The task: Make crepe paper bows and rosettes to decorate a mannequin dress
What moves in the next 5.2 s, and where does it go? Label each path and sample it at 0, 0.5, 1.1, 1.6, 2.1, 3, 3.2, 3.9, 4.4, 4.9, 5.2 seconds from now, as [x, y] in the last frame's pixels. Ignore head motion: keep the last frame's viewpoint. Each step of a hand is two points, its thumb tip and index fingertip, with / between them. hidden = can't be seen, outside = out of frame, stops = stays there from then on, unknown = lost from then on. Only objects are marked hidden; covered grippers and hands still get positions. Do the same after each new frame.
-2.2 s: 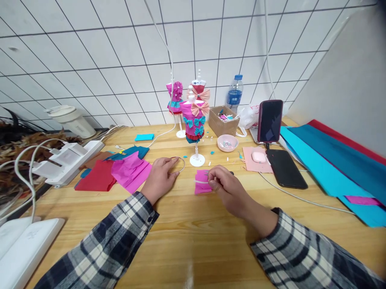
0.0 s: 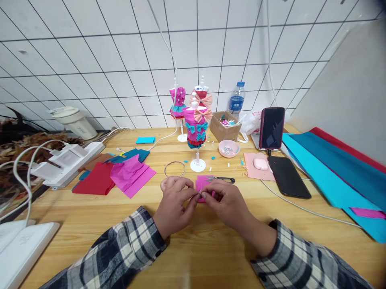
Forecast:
short strip of double-sided tape: [200, 193] [198, 192] [200, 195] [199, 192] [199, 190] [199, 190] [199, 187] [195, 185] [196, 193] [196, 193] [187, 196]
white tape backing strip: hidden hidden hidden hidden hidden hidden hidden hidden hidden [208, 185] [229, 141]
left hand: [197, 195]/[200, 198] [197, 194]/[197, 198] [199, 197]/[201, 198] [197, 194]/[199, 197] [198, 194]/[199, 200] [196, 195]/[199, 198] [195, 194]/[199, 198] [193, 193]/[197, 198] [193, 196]/[201, 200] [189, 199]/[195, 209] [181, 204]/[187, 212]
right hand: [204, 194]/[200, 197] [202, 197]/[199, 197] [203, 193]/[201, 198] [203, 197]/[198, 197] [203, 197]/[200, 196] [202, 196]/[198, 197] [202, 195]/[198, 196] [200, 195]/[195, 190] [203, 193]/[201, 194] [212, 179]/[215, 182] [231, 136]/[237, 141]

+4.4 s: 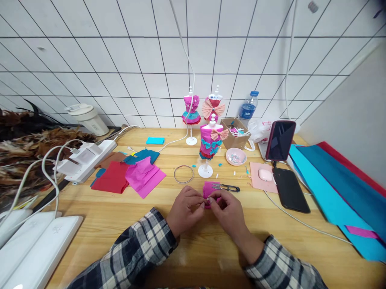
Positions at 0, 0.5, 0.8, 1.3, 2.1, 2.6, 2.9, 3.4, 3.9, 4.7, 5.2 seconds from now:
short strip of double-sided tape: [205, 200] [206, 201] [199, 204] [193, 199] [201, 210] [204, 210] [208, 214] [240, 193] [240, 189] hidden hidden
small magenta crepe paper piece: [207, 201] [207, 201] [207, 201] [207, 201] [207, 201] [207, 201] [207, 201] [207, 201] [207, 201] [212, 183] [203, 199]
white tape backing strip: hidden [217, 193] [240, 156] [242, 128] hidden hidden hidden hidden hidden hidden hidden
left hand: [203, 204]/[210, 207] [201, 208]/[206, 217] [194, 211]/[199, 219] [188, 204]/[194, 210] [197, 209]/[197, 221] [202, 212]/[202, 215] [205, 212]/[204, 223] [238, 227]/[233, 215] [240, 211]/[236, 205] [211, 179]/[211, 178] [199, 207]/[207, 194]
right hand: [212, 201]/[210, 201] [221, 189]/[223, 191] [243, 153]/[248, 156] [247, 131]/[244, 129] [209, 208]/[205, 210] [208, 211]/[205, 201] [215, 214]/[209, 214] [246, 195]/[244, 194] [247, 193]/[245, 193] [231, 185]/[227, 180] [222, 189]/[222, 180]

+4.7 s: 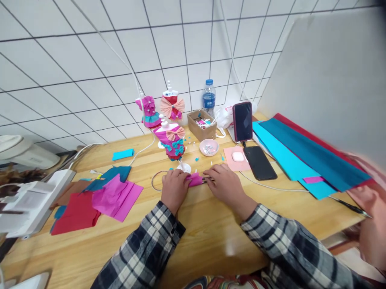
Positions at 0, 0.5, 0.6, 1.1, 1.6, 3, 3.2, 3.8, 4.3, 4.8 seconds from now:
small magenta crepe paper piece: [193, 181] [186, 200] [187, 201] [187, 196] [186, 194] [187, 196] [187, 195] [190, 196] [190, 197] [189, 199]
left hand: [190, 179]/[190, 177] [184, 210]/[189, 195] [186, 216]/[192, 199] [185, 208]/[186, 201] [188, 206]/[189, 207] [188, 208]/[188, 211] [187, 208]/[189, 211] [188, 208]/[190, 208] stops
right hand: [208, 178]/[204, 175] [202, 184]/[200, 176] [204, 182]/[203, 175] [194, 205]/[194, 205] [194, 205]/[195, 207] [195, 204]/[197, 208] [194, 205]/[196, 208] stops

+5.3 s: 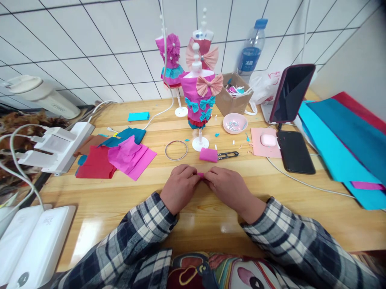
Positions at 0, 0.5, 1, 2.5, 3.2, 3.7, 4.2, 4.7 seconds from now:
small magenta crepe paper piece: [201, 175] [202, 177] [202, 178] [208, 180] hidden hidden hidden hidden
small magenta crepe paper piece: [209, 155] [209, 155] [209, 155] [208, 167] [209, 167] [209, 167] [207, 169] [207, 172]
left hand: [199, 180]/[201, 179] [200, 180]/[202, 179] [199, 178]/[202, 180] [207, 182]/[207, 184] [208, 180]/[209, 181] [208, 178]/[208, 176] [207, 181]/[207, 178] [207, 181]/[208, 179]
right hand: [207, 179]/[208, 182] [206, 178]/[206, 180] [206, 178]/[207, 180] [212, 180]/[211, 181] [211, 179]/[210, 179] [213, 178]/[211, 178] stops

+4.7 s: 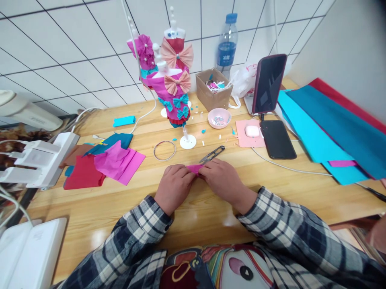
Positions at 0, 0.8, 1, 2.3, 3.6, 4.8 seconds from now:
small magenta crepe paper piece: hidden [197, 175] [197, 175] hidden [194, 158] [191, 169]
small magenta crepe paper piece: [195, 169] [197, 174] [197, 174] hidden [196, 156] [192, 167]
left hand: [196, 178]/[197, 176] [195, 178]/[196, 177] [195, 178]/[196, 178] [188, 177]/[193, 179] [191, 164]/[194, 163] [185, 174]/[191, 171]
right hand: [203, 174]/[203, 177] [202, 175]/[202, 177] [201, 175]/[201, 178] [197, 181]/[197, 182] [209, 155]/[208, 158] [186, 172]/[191, 175]

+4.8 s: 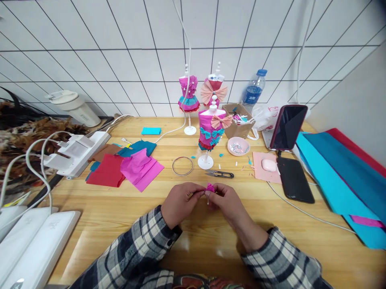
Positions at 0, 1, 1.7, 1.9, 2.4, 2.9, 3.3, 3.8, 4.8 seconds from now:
small magenta crepe paper piece: [209, 189] [204, 185] [212, 207] [207, 200] [196, 180] [212, 208] [204, 195] [196, 180] [204, 185]
small magenta crepe paper piece: [210, 188] [205, 183] [213, 208] [208, 201] [198, 177] [212, 210] [205, 195] [197, 178] [205, 184]
left hand: [202, 193]/[208, 191] [200, 186]/[202, 185] [206, 202]/[207, 204] [203, 199]/[202, 201] [194, 182]/[196, 186] [205, 203]/[209, 206] [197, 194]/[199, 200] [195, 183]/[197, 186] [201, 188]/[202, 192]
right hand: [205, 192]/[208, 196] [204, 194]/[206, 189] [213, 193]/[212, 196] [208, 192]/[207, 194] [199, 193]/[198, 193] [210, 197]/[209, 201] [203, 192]/[202, 195] [206, 191]/[211, 167] [206, 192]/[205, 175]

